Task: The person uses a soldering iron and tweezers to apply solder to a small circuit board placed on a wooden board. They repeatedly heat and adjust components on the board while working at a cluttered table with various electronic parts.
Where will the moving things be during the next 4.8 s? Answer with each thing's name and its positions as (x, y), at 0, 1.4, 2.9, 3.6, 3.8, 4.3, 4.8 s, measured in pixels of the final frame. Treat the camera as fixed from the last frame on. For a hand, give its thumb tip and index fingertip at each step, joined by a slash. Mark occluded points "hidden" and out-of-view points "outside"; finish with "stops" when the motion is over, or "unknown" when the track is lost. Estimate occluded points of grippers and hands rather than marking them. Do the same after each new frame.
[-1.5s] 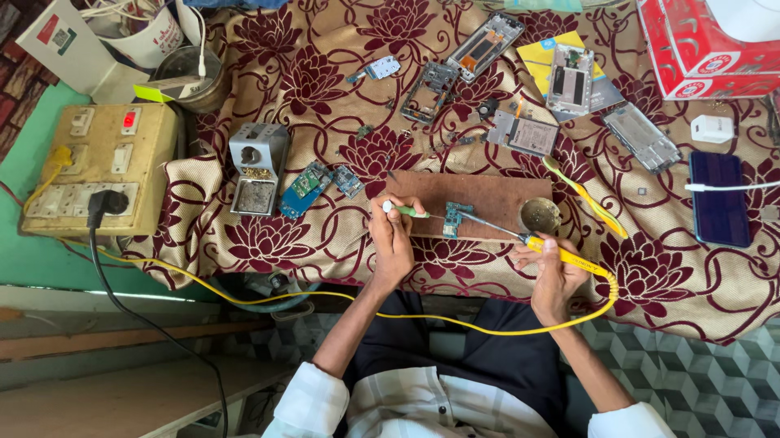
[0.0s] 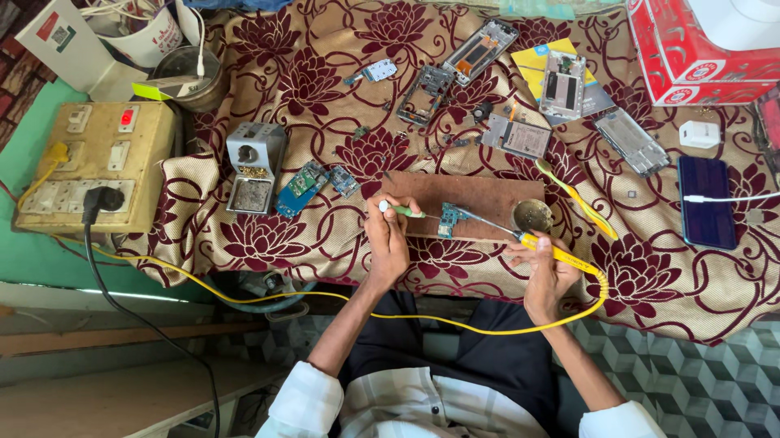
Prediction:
right hand: (545, 240)/(531, 232) (539, 242)/(525, 234) (529, 243)/(523, 232) (537, 243)/(526, 233) (534, 243)/(525, 234) (530, 244)/(524, 233) (568, 242)/(550, 232)

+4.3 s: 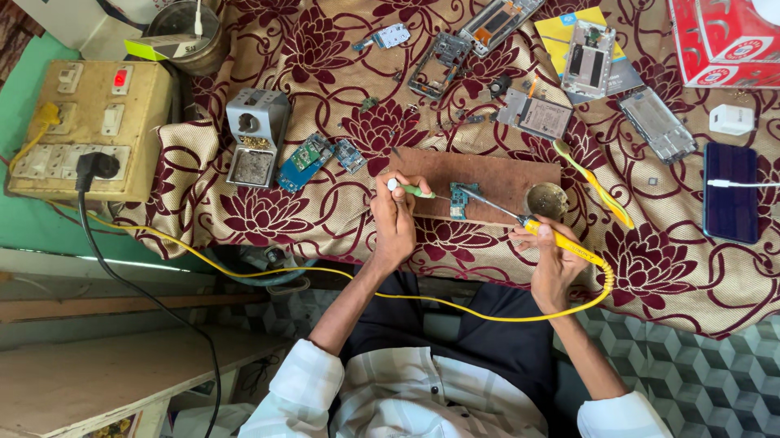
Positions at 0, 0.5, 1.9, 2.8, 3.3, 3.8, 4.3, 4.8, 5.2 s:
yellow soldering iron: (535, 227) (560, 226) (597, 266) stops
green-handled precision screwdriver: (414, 190) (415, 192) (422, 190) (431, 189) (436, 188) (428, 199) (440, 187) (420, 174) (406, 173)
small L-shaped circuit board: (461, 198) (461, 198) (461, 198) (467, 195) (459, 183) (449, 184) (459, 183) (459, 188) (465, 190)
left hand: (400, 182)/(405, 182) (399, 184)/(406, 185) (406, 190)/(411, 183) (438, 225)/(462, 203) (445, 179)/(445, 183) (442, 197)/(435, 177) (443, 195)/(412, 166) (404, 159)/(402, 133) (387, 167)/(388, 142)
right hand: (544, 228)/(537, 216) (585, 228)/(566, 216) (591, 277)/(608, 263) (599, 271)/(615, 256) (601, 271)/(615, 257) (597, 273)/(612, 257) (597, 272)/(613, 256) (594, 278)/(609, 260) (601, 281)/(613, 261)

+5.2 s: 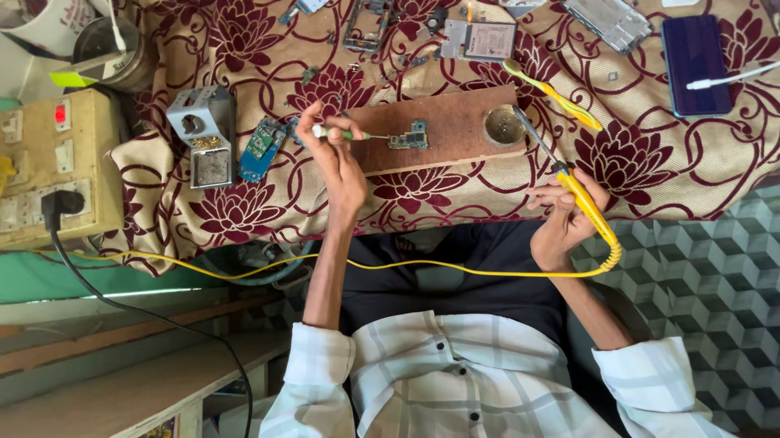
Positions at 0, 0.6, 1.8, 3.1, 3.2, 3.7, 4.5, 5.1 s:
yellow soldering iron: (567, 180) (612, 156) (592, 127) (523, 181) (520, 180) (517, 178) (531, 162) (528, 164)
green-handled precision screwdriver: (350, 134) (351, 139) (348, 143) (360, 147) (363, 148) (364, 144) (360, 150) (360, 150)
left hand: (328, 132)/(323, 108) (336, 133)/(328, 108) (337, 140)/(325, 116) (342, 142)/(333, 125) (342, 143)/(339, 123) (349, 142)/(343, 120) (351, 148)/(341, 128) (350, 148)/(341, 127)
right hand: (568, 195)/(579, 173) (631, 159)/(622, 150) (608, 130)/(610, 116) (521, 193)/(530, 174) (521, 194)/(527, 173) (526, 186)/(526, 168) (547, 160)/(536, 155) (545, 159)/(535, 157)

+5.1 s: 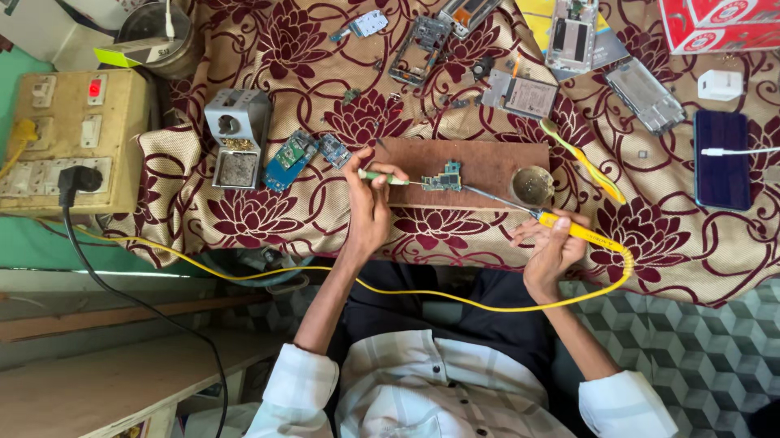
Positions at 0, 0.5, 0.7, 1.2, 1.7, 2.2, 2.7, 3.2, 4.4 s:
yellow soldering iron: (548, 220) (546, 220) (544, 221) (536, 222) (529, 223) (545, 225) (538, 224) (530, 219) (524, 220)
left hand: (378, 173)/(373, 151) (376, 174)/(368, 148) (374, 174)/(367, 148) (374, 172)/(360, 144) (371, 177)/(356, 143) (360, 170)/(353, 144) (372, 175)/(366, 156) (385, 182)/(384, 162) (380, 180)/(383, 166)
right hand: (566, 220)/(556, 214) (560, 218)/(552, 214) (558, 219)/(551, 216) (546, 221)/(546, 222) (537, 223)/(541, 218) (562, 228)/(558, 219) (559, 226)/(551, 221) (541, 223)/(538, 213) (535, 225)/(530, 216)

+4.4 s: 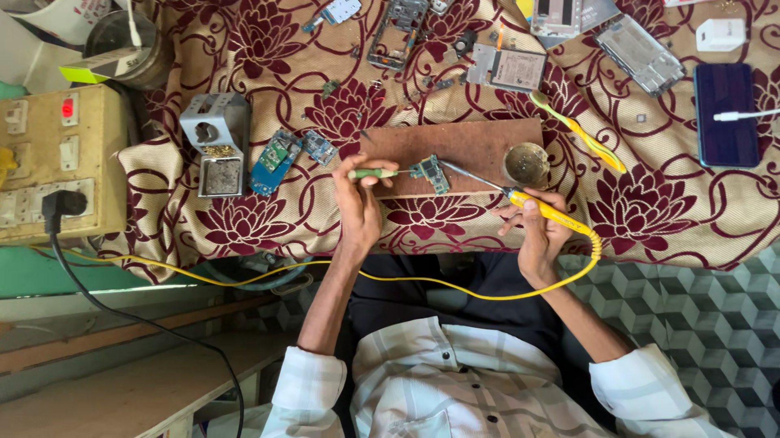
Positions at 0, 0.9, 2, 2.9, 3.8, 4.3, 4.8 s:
yellow soldering iron: (520, 200) (634, 207) (511, 211) (517, 204) (503, 198) stops
left hand: (365, 172)/(366, 157) (371, 172)/(362, 151) (370, 170)/(357, 146) stops
right hand: (532, 204)/(526, 194) (657, 201)/(652, 208) (521, 222)/(520, 194) (532, 207)/(520, 189) (513, 202)/(508, 185) stops

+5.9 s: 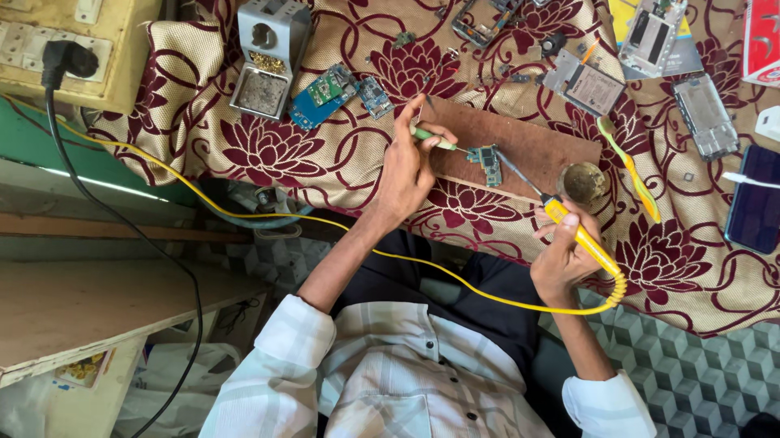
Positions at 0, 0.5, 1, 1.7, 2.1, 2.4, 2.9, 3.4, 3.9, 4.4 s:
yellow soldering iron: (556, 211) (558, 210) (555, 207) (554, 198) (549, 205) (549, 207) (568, 212) (588, 247) (567, 255) (627, 254)
green-handled precision screwdriver: (436, 140) (437, 140) (436, 139) (440, 133) (451, 140) (454, 122) (551, 187) stops
left hand: (421, 149)/(420, 97) (417, 151)/(420, 94) (416, 150)/(418, 96) (423, 130)/(418, 84) (426, 157)/(449, 136) (423, 161)/(450, 118) (486, 287)/(480, 244) (497, 269)/(490, 225) (517, 277)/(507, 226) (508, 324)/(503, 256)
right hand: (570, 215)/(565, 198) (571, 215)/(565, 199) (571, 209)/(565, 196) (564, 199)/(559, 189) (557, 206)/(558, 193) (553, 208)/(556, 194) (574, 217)/(577, 198) (599, 257)/(598, 237) (578, 261)/(580, 238) (643, 266)/(640, 247)

